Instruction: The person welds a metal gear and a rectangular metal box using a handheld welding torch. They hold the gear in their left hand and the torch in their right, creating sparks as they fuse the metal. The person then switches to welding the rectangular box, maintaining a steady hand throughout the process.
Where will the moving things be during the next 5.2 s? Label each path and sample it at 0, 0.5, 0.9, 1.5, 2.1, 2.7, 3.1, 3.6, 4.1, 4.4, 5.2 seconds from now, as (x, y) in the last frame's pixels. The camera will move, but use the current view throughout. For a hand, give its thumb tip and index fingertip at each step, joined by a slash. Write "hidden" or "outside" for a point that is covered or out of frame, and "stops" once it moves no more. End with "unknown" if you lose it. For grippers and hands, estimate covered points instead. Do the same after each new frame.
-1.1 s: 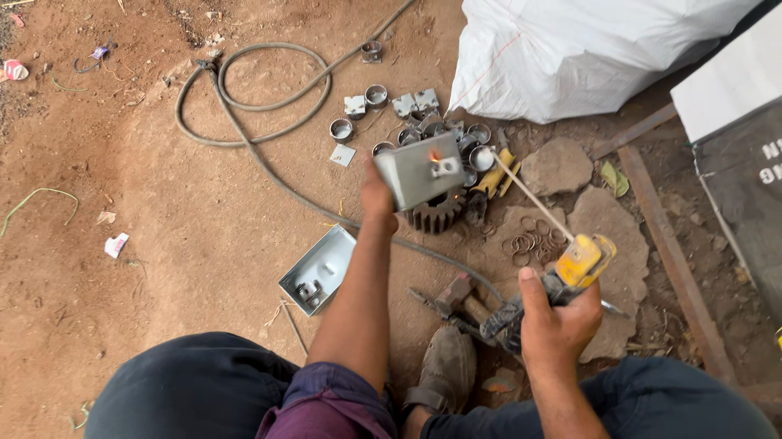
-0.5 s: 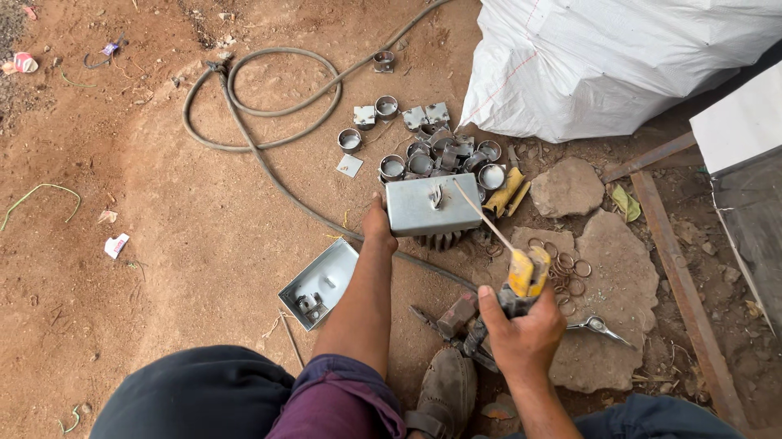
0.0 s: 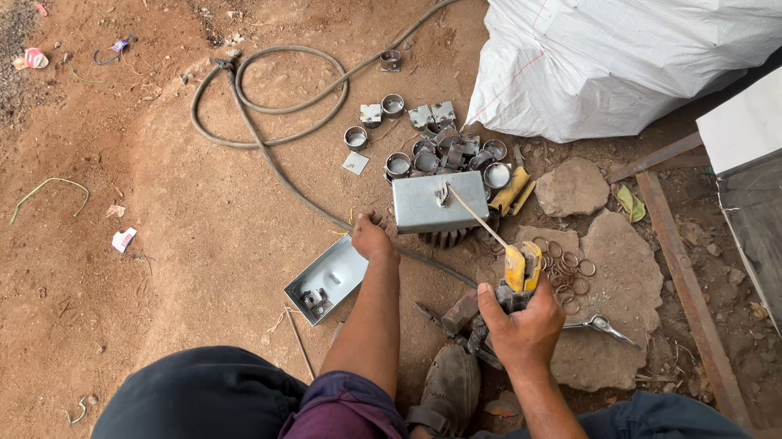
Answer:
yellow and black welding electrode holder: (518, 287) (517, 285) (522, 286) (520, 284) (520, 287) (557, 284) (552, 300) (632, 277) (593, 284) (596, 269) (577, 249)
left hand: (361, 214)/(375, 212) (347, 211)/(361, 207) (342, 212)/(357, 207) (345, 211)/(359, 207) (343, 212)/(355, 207) (342, 213)/(357, 209) (367, 185)/(378, 200) (381, 182)/(397, 189) (383, 181)/(397, 192) (384, 178)/(397, 184) (452, 245)/(452, 226)
right hand: (485, 286)/(512, 279) (483, 284)/(510, 274) (487, 284)/(513, 278) (487, 284)/(514, 275) (484, 286)/(513, 277) (531, 269)/(556, 265) (560, 276)/(566, 281) (660, 257)/(651, 259) (615, 290)/(610, 287) (621, 269)/(620, 271) (608, 225)/(607, 209)

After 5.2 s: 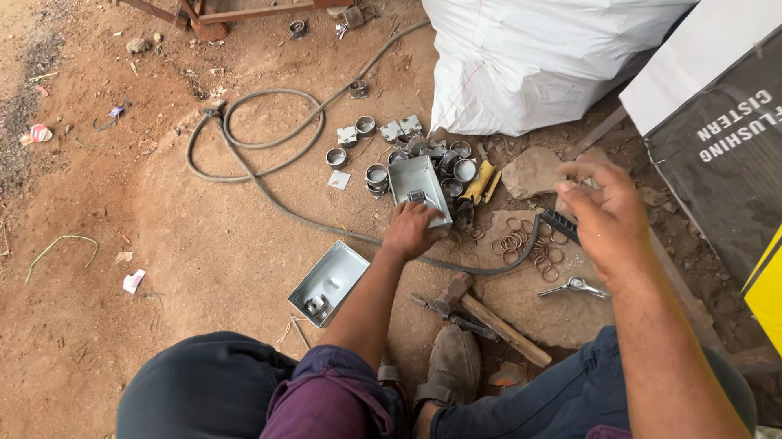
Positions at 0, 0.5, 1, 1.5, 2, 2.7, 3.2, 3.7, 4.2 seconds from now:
rectangular metal box with latch: (418, 190) (421, 177) (422, 179) (419, 179) (420, 175) (438, 204) (429, 195) (426, 194) (425, 202)
left hand: (444, 236)/(442, 218) (425, 190)/(417, 138) (421, 165)/(412, 154) (413, 171)/(412, 155) (416, 158)/(418, 140) (444, 249)/(445, 166) (426, 230)/(432, 219) (431, 225)/(433, 224) (433, 248)/(430, 235)
right hand: (561, 185)/(559, 172) (550, 184)/(553, 176) (540, 198)/(545, 184) (543, 198)/(547, 187) (538, 197)/(541, 183) (462, 280)/(460, 254) (478, 256)/(479, 226) stops

